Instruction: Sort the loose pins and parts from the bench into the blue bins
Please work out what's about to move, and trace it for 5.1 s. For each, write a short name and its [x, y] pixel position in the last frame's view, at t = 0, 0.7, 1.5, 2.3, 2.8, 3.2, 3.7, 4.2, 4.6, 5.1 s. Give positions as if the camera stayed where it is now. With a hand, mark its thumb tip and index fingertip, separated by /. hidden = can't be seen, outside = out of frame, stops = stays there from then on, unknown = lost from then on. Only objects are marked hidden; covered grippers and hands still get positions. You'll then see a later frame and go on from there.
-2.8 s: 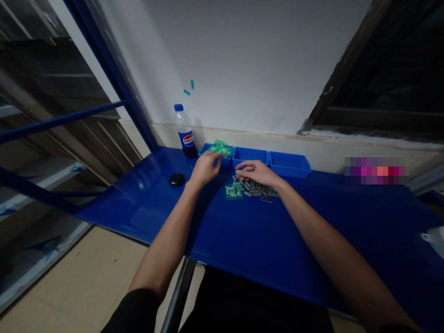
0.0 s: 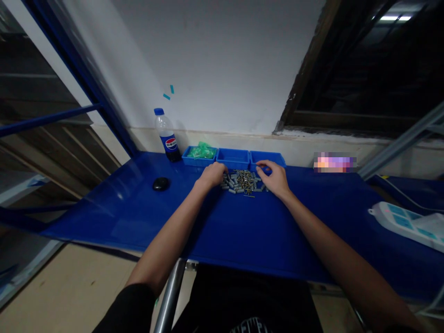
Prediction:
grey wall plug: hidden hidden [248, 178] [235, 157] [235, 157] [235, 157] [235, 157] hidden hidden hidden
grey wall plug: hidden hidden hidden hidden [235, 171] [237, 168] [233, 158] hidden hidden hidden
left hand: [220, 175]/[228, 174] [221, 175]/[227, 171] [247, 182]/[244, 170] [214, 179]/[221, 174] [234, 173]/[235, 162] [231, 181]/[231, 173] [224, 187]/[226, 183] [228, 176]/[227, 172] [234, 174]/[231, 169] [222, 182]/[226, 179]
right hand: [258, 168]/[255, 166] [264, 169]/[260, 169] [247, 180]/[246, 177] [244, 163]/[242, 160] [237, 173]/[235, 171] [237, 170]/[236, 166] [242, 165]/[241, 160] [243, 166]/[241, 164] [236, 173]/[234, 169] [241, 165]/[240, 155]

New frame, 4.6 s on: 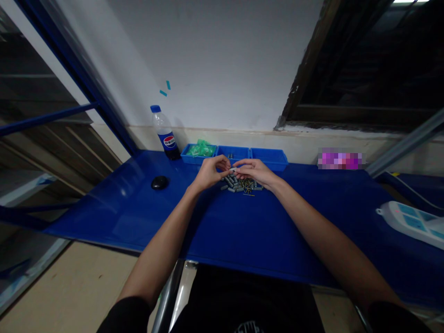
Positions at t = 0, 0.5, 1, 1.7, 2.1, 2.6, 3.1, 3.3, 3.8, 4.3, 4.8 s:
left hand: [233, 172]/[230, 168] [221, 180]/[225, 178] [226, 173]/[226, 172] [225, 176]/[229, 173] [221, 177]/[229, 173] [234, 173]/[234, 158] [230, 180]/[231, 177] [228, 179]/[230, 179] [221, 180]/[228, 179] [231, 173]/[229, 170] [231, 176]/[233, 172]
right hand: [235, 171]/[232, 167] [240, 163]/[239, 153] [240, 165]/[237, 160] [238, 167]/[237, 165] [239, 163]/[238, 159] [235, 170]/[233, 168] [239, 165]/[237, 156] [238, 165]/[237, 156] [238, 165]/[235, 162] [237, 169]/[234, 165] [236, 170]/[237, 168]

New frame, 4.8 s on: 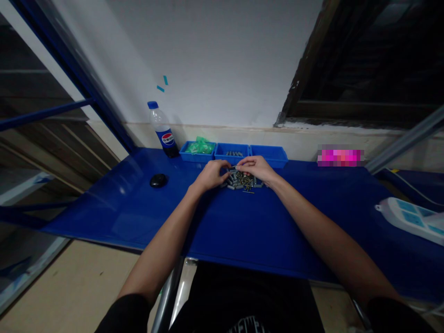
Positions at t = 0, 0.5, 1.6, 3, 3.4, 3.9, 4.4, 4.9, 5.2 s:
left hand: [230, 174]/[232, 170] [223, 175]/[228, 174] [225, 172]/[231, 169] [225, 171]/[231, 164] [233, 168]/[232, 156] [227, 174]/[230, 170] [222, 172]/[230, 168] [223, 173]/[230, 169] [232, 166]/[233, 161]
right hand: [236, 167]/[236, 166] [235, 164]/[234, 156] [239, 162]/[237, 156] [238, 164]/[236, 161] [235, 166]/[234, 163] [240, 160]/[240, 151] [238, 162]/[237, 159] [239, 164]/[236, 161] [236, 165]/[234, 163]

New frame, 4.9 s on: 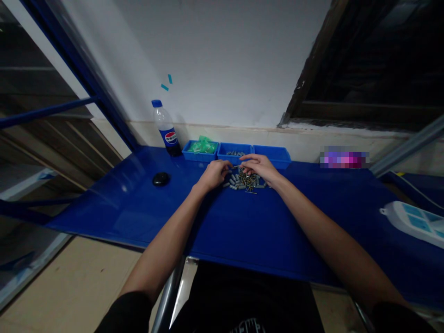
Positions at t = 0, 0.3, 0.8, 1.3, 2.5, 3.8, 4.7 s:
left hand: [226, 172]/[233, 169] [234, 166]/[236, 160] [231, 178]/[235, 179] [224, 175]/[228, 174] [231, 181]/[234, 180] [239, 171]/[234, 165] [224, 181]/[230, 177]
right hand: [242, 164]/[239, 161] [239, 165]/[237, 162] [241, 161]/[241, 151] [241, 160]/[239, 155] [241, 162]/[239, 152] [237, 168]/[236, 166] [243, 159]/[241, 155]

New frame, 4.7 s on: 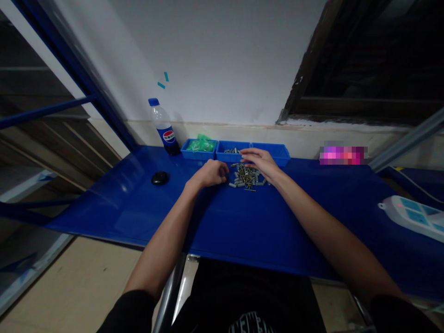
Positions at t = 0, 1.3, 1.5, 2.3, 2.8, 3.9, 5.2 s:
grey wall plug: hidden [232, 182] [233, 174] [241, 160] hidden hidden hidden
left hand: [224, 179]/[230, 175] [232, 185]/[232, 184] [233, 177]/[233, 177] [231, 170]/[234, 169] [229, 176]/[232, 175] [236, 180]/[240, 182] [238, 165]/[233, 162]
right hand: [242, 156]/[240, 152] [242, 156]/[240, 153] [241, 158]/[239, 158] [241, 160]/[240, 157] [245, 155]/[243, 152] [243, 157]/[242, 149] [238, 163]/[239, 164]

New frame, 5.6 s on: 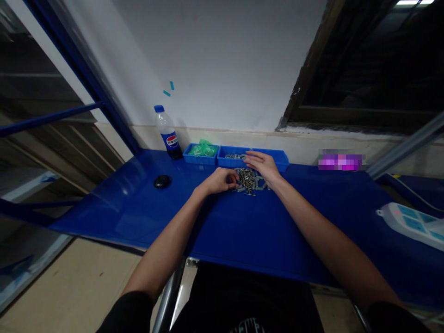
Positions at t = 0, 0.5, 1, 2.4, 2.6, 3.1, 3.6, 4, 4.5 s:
left hand: [237, 187]/[238, 182] [236, 185]/[240, 183] [238, 172]/[237, 169] [233, 178]/[238, 176] [231, 177]/[243, 173] [231, 177]/[232, 177] [239, 172]/[238, 165] [240, 171]/[238, 166] [226, 174]/[227, 174]
right hand: [245, 160]/[245, 154] [245, 161]/[243, 159] [236, 168]/[237, 170] [253, 172]/[250, 170] [253, 171]/[250, 170] [249, 173]/[247, 172] [244, 171]/[242, 168] [240, 169]/[242, 170] [249, 155]/[249, 151]

